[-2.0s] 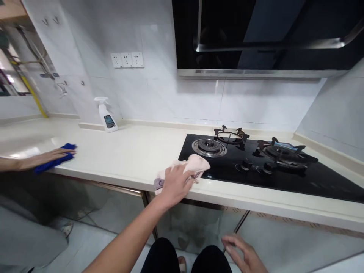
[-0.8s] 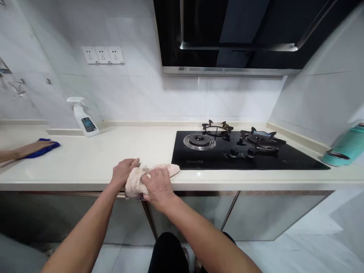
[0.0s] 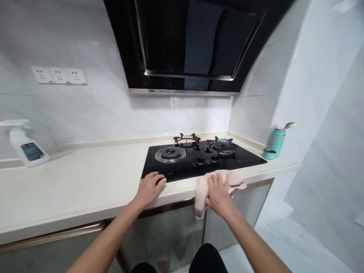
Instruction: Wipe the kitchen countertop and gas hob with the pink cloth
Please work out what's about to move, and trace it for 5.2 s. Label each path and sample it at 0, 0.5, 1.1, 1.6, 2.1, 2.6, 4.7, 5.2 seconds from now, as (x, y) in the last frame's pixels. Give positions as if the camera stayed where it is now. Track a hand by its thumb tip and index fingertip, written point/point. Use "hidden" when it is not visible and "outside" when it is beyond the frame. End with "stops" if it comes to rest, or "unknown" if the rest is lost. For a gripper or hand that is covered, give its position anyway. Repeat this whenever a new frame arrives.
pink cloth: (213, 187) (190, 189) (255, 176) (235, 184) (249, 185) (263, 187) hidden hidden
left hand: (162, 180)/(163, 178) (165, 180)/(164, 176) (165, 181)/(164, 175) (168, 180)/(165, 175) (177, 187)/(175, 176) (198, 187)/(202, 174) (200, 186)/(207, 173) (206, 192)/(206, 176)
right hand: (207, 197)/(207, 182) (181, 203)/(180, 189) (256, 183)/(250, 169) (229, 191)/(227, 175) unknown

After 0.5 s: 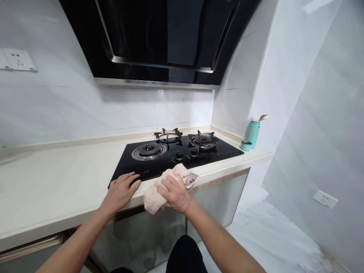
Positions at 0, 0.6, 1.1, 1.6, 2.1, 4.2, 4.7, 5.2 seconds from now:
pink cloth: (167, 187) (233, 168) (214, 177) (228, 177) (240, 177) hidden hidden (137, 232)
left hand: (138, 181)/(139, 176) (139, 181)/(139, 175) (142, 180)/(140, 174) (151, 186)/(152, 175) (176, 184)/(181, 170) (178, 183)/(185, 169) (183, 189)/(185, 172) (184, 190)/(186, 173)
right hand: (157, 203)/(156, 188) (233, 175)/(228, 161) (208, 185)/(206, 169) unknown

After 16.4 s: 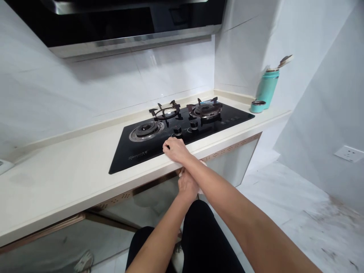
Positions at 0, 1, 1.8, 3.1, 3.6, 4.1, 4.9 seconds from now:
pink cloth: (191, 171) (190, 198) (203, 165) (182, 182) (229, 133) stops
left hand: (199, 176)/(195, 165) (191, 215)/(191, 189) (165, 167)/(170, 156) (167, 168)/(171, 156) (170, 170)/(170, 156) (173, 169)/(169, 144) (162, 178)/(161, 153)
right hand: (165, 147)/(164, 151) (194, 200)/(182, 193) (206, 172)/(199, 160) (186, 182)/(183, 169) (231, 127)/(233, 123) unknown

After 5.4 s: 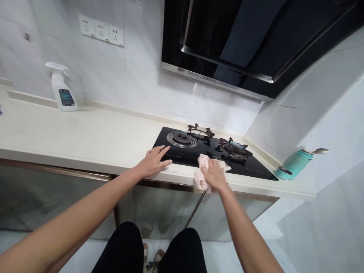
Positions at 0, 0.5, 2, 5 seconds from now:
pink cloth: (206, 173) (175, 171) (193, 163) (46, 179)
left hand: (170, 161)/(169, 149) (166, 164)/(168, 152) (202, 162)/(198, 158) (72, 173)/(62, 171)
right hand: (202, 167)/(205, 161) (185, 156)/(181, 153) (214, 169)/(215, 166) unknown

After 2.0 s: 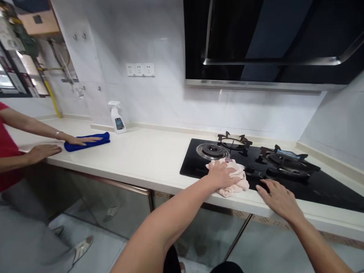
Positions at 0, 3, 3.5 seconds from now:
pink cloth: (229, 177) (109, 187) (163, 206)
left hand: (241, 177)/(235, 171) (124, 183)/(119, 181) (166, 202)/(162, 189)

